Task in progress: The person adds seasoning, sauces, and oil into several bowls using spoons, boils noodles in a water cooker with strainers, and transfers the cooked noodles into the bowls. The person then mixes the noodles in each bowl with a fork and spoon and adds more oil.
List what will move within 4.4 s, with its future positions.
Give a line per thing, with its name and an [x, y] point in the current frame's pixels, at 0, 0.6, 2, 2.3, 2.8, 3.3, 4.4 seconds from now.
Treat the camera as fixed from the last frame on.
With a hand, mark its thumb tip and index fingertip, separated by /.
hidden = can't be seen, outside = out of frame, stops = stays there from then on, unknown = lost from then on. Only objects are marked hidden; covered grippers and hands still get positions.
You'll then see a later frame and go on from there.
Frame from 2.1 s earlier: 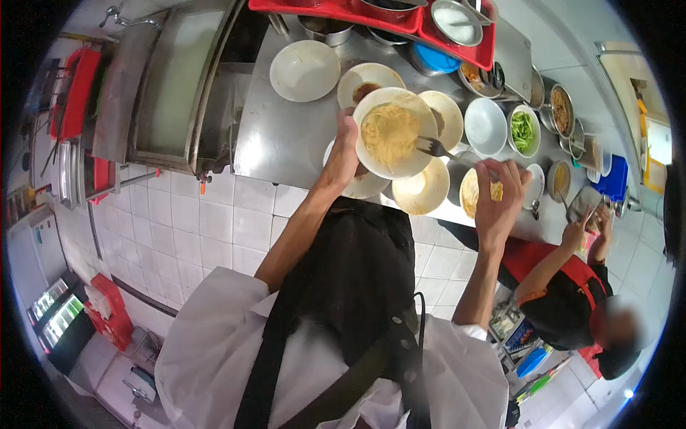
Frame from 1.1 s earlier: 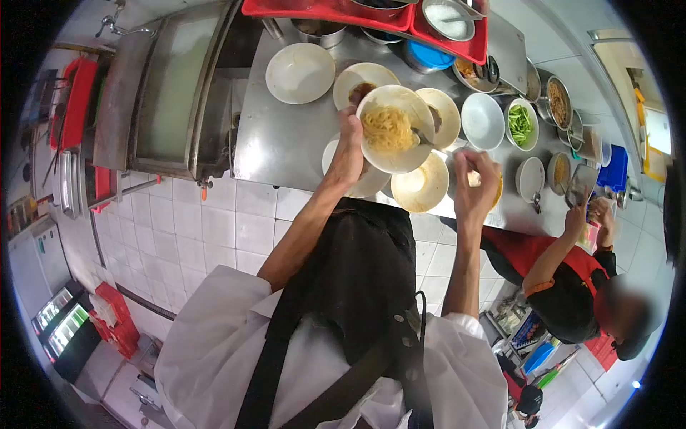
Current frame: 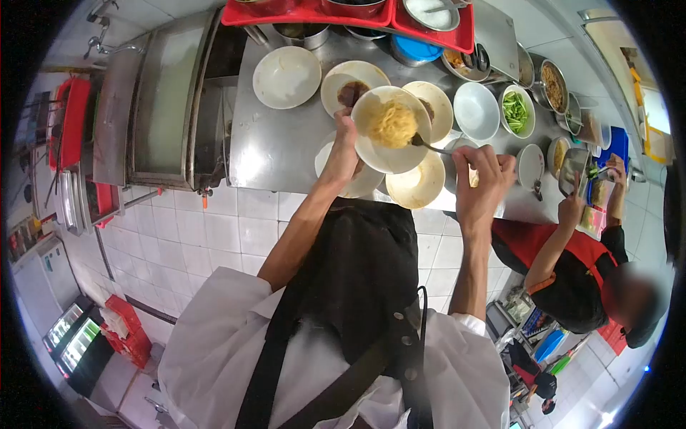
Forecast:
white ceramic bowl: [390, 129] [400, 129] [489, 170] [514, 169] [516, 166] [524, 167] [259, 156]
metal fork: [437, 150] [437, 141] [540, 203] [569, 209] [558, 199] [540, 194] [339, 111]
portion of yellow noodles: [391, 123] [395, 129] [497, 170] [534, 174] [528, 165] stops
left hand: [343, 112]/[362, 106] [353, 108]/[370, 103] [486, 135]/[485, 140] [520, 136]/[510, 133] [532, 137]/[519, 133] [545, 143]/[528, 136] [220, 168]/[233, 155]
right hand: [460, 151]/[465, 151] [449, 142]/[449, 145] [554, 212]/[548, 213] [577, 221]/[572, 219] [559, 204]/[561, 203] [542, 197]/[542, 197] [358, 129]/[353, 122]

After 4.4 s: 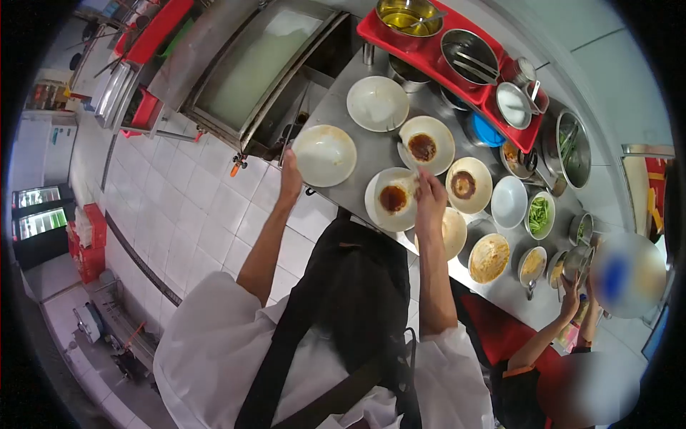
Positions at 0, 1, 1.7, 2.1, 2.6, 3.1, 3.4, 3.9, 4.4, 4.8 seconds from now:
white ceramic bowl: [324, 156] [348, 159] stops
metal fork: [408, 153] [384, 119] stops
steel pot of yellow oil: [407, 18] [407, 18] [408, 7] [467, 146] [503, 250] [500, 230] [507, 250] [502, 231] [510, 247] [480, 174]
small metal ladle: [424, 20] [424, 20] [424, 20] [447, 145] [508, 258] [515, 279] [514, 264] [545, 298] [542, 283] [486, 188]
left hand: [288, 146]/[301, 142] [353, 106]/[350, 114] outside [438, 127]/[426, 125] [493, 237]/[489, 233] [490, 219]/[482, 220] [500, 233]/[492, 232] [494, 217]/[489, 216] [504, 222]/[498, 221] [460, 148]/[449, 146]
right hand: [421, 174]/[418, 167] [401, 231]/[398, 229] [470, 168]/[468, 159] [499, 148]/[491, 151] [534, 271]/[524, 270] [513, 298]/[516, 293] [528, 278]/[525, 274] [545, 318]/[546, 312] [543, 303]/[547, 298] [529, 230]/[537, 222]

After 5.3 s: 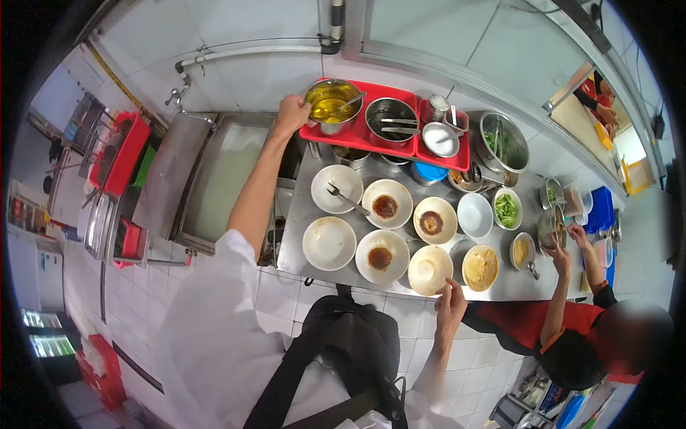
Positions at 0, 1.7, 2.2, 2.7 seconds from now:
metal faucet handle: [170, 99] [207, 76] [202, 75] [214, 64]
left hand: [308, 101]/[303, 110] [183, 366]/[185, 367] [201, 362]/[201, 361] [237, 268]/[239, 264]
right hand: [447, 282]/[446, 277] [178, 92]/[187, 79] [166, 97]/[166, 92] [274, 362]/[277, 358]

